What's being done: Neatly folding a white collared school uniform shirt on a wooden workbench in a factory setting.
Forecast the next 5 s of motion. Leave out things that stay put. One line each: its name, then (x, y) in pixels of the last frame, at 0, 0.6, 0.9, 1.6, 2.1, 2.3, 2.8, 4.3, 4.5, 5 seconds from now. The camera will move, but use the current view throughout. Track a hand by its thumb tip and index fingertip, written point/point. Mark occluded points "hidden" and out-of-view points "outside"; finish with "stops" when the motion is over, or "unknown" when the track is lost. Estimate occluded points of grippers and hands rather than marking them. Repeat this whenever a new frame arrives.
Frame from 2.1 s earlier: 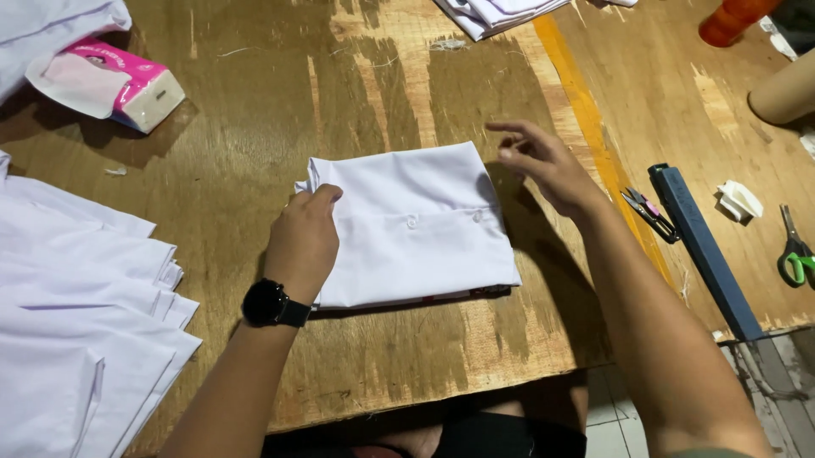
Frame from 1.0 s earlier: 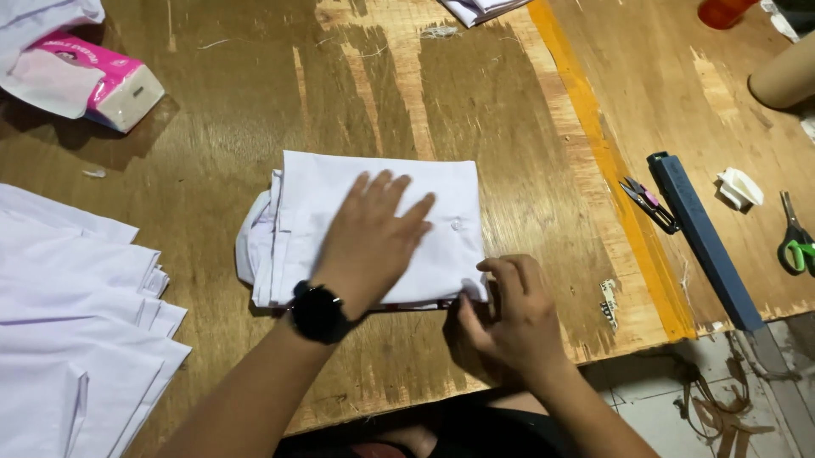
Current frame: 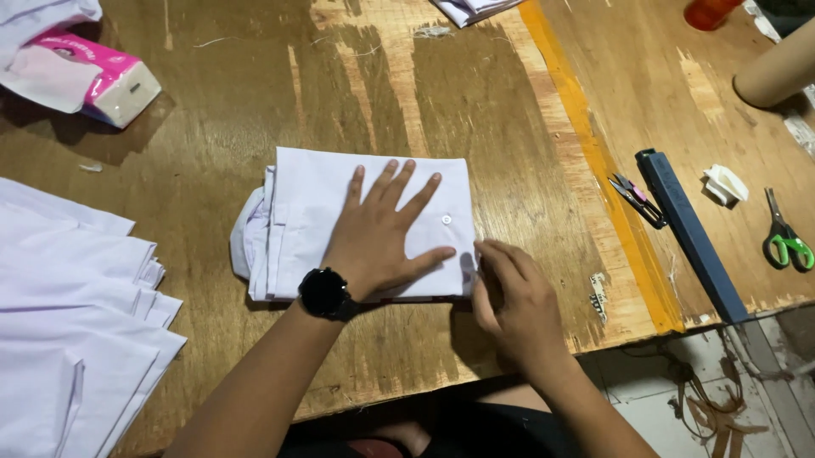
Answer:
folded white collared uniform shirt: (362, 226) (360, 233) (362, 239) (383, 280) (421, 262) (400, 242) (402, 249) (396, 254) (392, 250) (381, 250)
left hand: (456, 253)/(439, 174) (353, 212)/(324, 177) (285, 209)/(303, 196) (266, 364)/(309, 275) (295, 198)/(251, 140) (324, 179)/(314, 151) (326, 148)/(331, 155) (337, 214)/(325, 215) (327, 203)/(311, 219) (320, 204)/(311, 211)
right hand: (483, 278)/(478, 245) (376, 252)/(402, 193) (303, 315)/(280, 286) (396, 348)/(375, 301) (500, 201)/(487, 178) (438, 186)/(441, 177) (426, 144)/(425, 138) (352, 165)/(347, 144) (294, 173)/(314, 168) (296, 130)/(306, 143)

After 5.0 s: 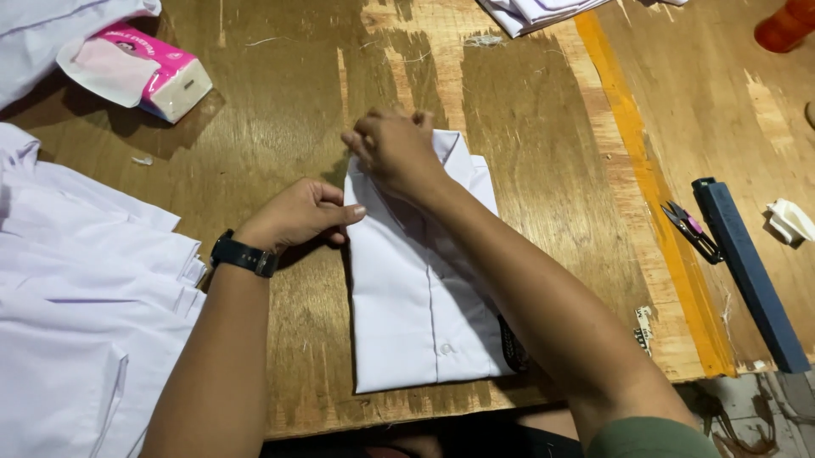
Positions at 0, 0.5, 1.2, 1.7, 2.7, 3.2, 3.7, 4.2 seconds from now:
folded white collared uniform shirt: (424, 265) (432, 263) (431, 257) (432, 260) (436, 277) (436, 284) (427, 279) (429, 279)
left hand: (368, 214)/(357, 219) (354, 162)/(356, 187) (358, 163)/(352, 189) (347, 160)/(356, 190) (366, 208)/(338, 181) (373, 248)/(341, 206) (422, 301)/(377, 250) (422, 301)/(383, 248)
right hand: (350, 138)/(356, 150) (483, 163)/(487, 176) (490, 166)/(492, 171) (482, 150)/(479, 171) (488, 214)/(505, 193) (495, 237)/(521, 204) (344, 184)/(360, 173) (342, 162)/(355, 154)

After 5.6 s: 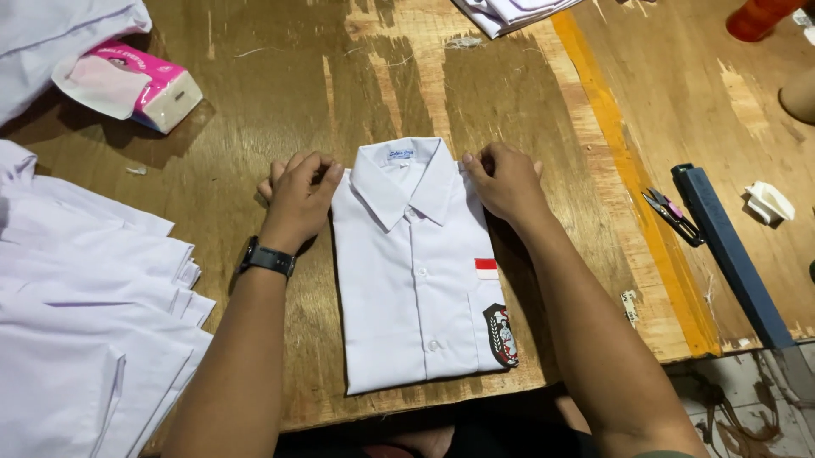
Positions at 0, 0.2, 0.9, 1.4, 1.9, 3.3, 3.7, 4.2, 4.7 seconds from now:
left hand: (341, 162)/(337, 173) (334, 167)/(332, 192) (398, 159)/(394, 152) (398, 147)/(397, 153) (397, 144)/(395, 160) (416, 281)/(409, 239) (422, 188)/(409, 193) (427, 300)/(393, 238) (425, 323)/(374, 256)
right hand: (466, 157)/(478, 168) (461, 165)/(472, 177) (419, 155)/(418, 146) (422, 164)/(424, 150) (431, 149)/(441, 162) (421, 309)/(439, 250) (377, 349)/(410, 268) (426, 325)/(442, 264) (448, 327)/(480, 254)

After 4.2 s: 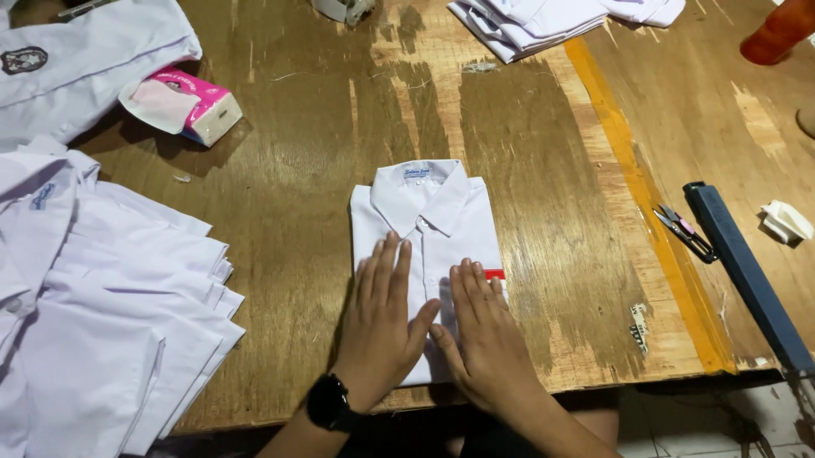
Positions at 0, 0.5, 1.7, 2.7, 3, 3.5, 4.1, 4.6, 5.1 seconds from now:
left hand: (436, 302)/(406, 243) (435, 325)/(388, 260) (467, 173)/(447, 188) (373, 182)/(365, 185) (362, 172)/(361, 193) (365, 166)/(358, 174) (412, 168)/(408, 170) (401, 160)/(400, 170) (393, 149)/(395, 166)
right hand: (435, 327)/(452, 270) (457, 330)/(489, 263) (477, 176)/(478, 177) (475, 172)/(479, 177) (488, 165)/(486, 178) (487, 169)/(489, 166) (440, 171)/(440, 174) (434, 156)/(441, 166) (403, 185)/(420, 167)

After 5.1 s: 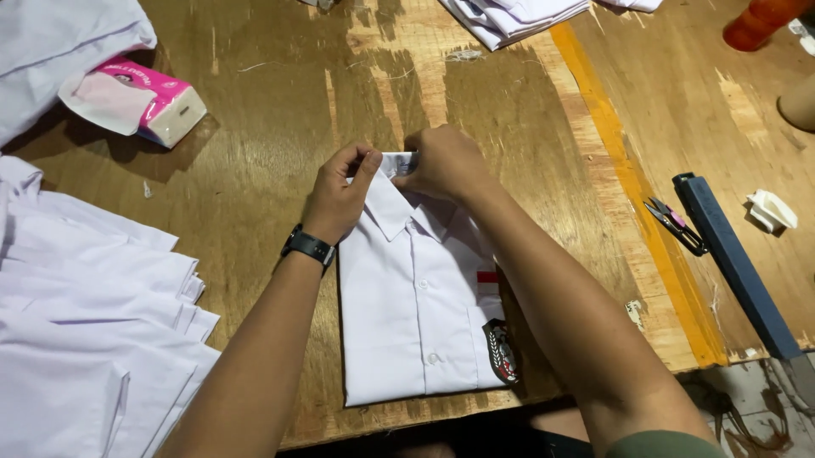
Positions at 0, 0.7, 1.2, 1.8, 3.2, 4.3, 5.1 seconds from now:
folded white collared uniform shirt: (420, 280) (420, 282) (422, 282) (423, 284) (424, 282) (424, 288) (454, 321)
left hand: (378, 150)/(381, 168) (361, 188)/(372, 182) (354, 199)/(356, 165) (464, 175)/(451, 159) (423, 271)/(360, 224) (430, 373)/(450, 347) (335, 340)/(360, 294)
right hand: (390, 186)/(407, 166) (461, 140)/(460, 152) (473, 199)/(477, 190) (453, 259)/(473, 223) (440, 288)/(467, 244) (514, 393)/(500, 374) (526, 368)/(478, 346)

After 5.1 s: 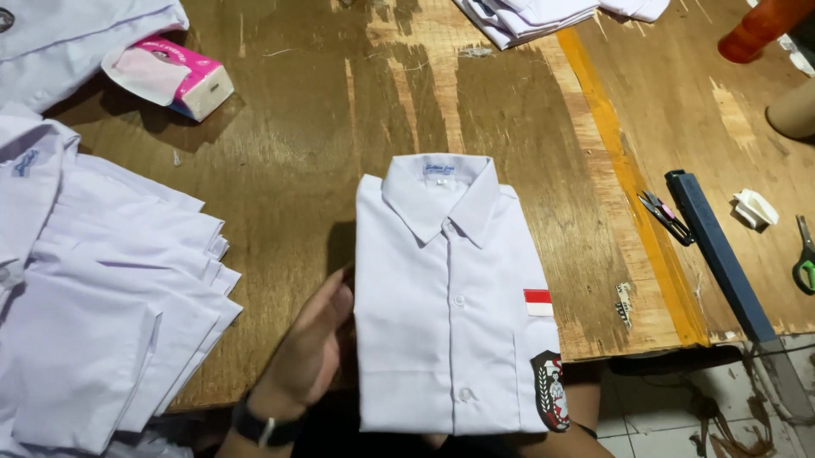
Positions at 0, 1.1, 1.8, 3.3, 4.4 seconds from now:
folded white collared uniform shirt: (452, 299) (327, 109) (311, 100) (308, 85) (301, 70)
left hand: (348, 288)/(369, 258) (270, 62)/(299, 81) (263, 100)/(244, 99) (271, 110)/(252, 109) (307, 88)/(305, 65)
right hand: (519, 344)/(474, 323) (376, 80)/(358, 90) (356, 82)/(373, 60) (356, 94)/(355, 66) (318, 116)/(328, 87)

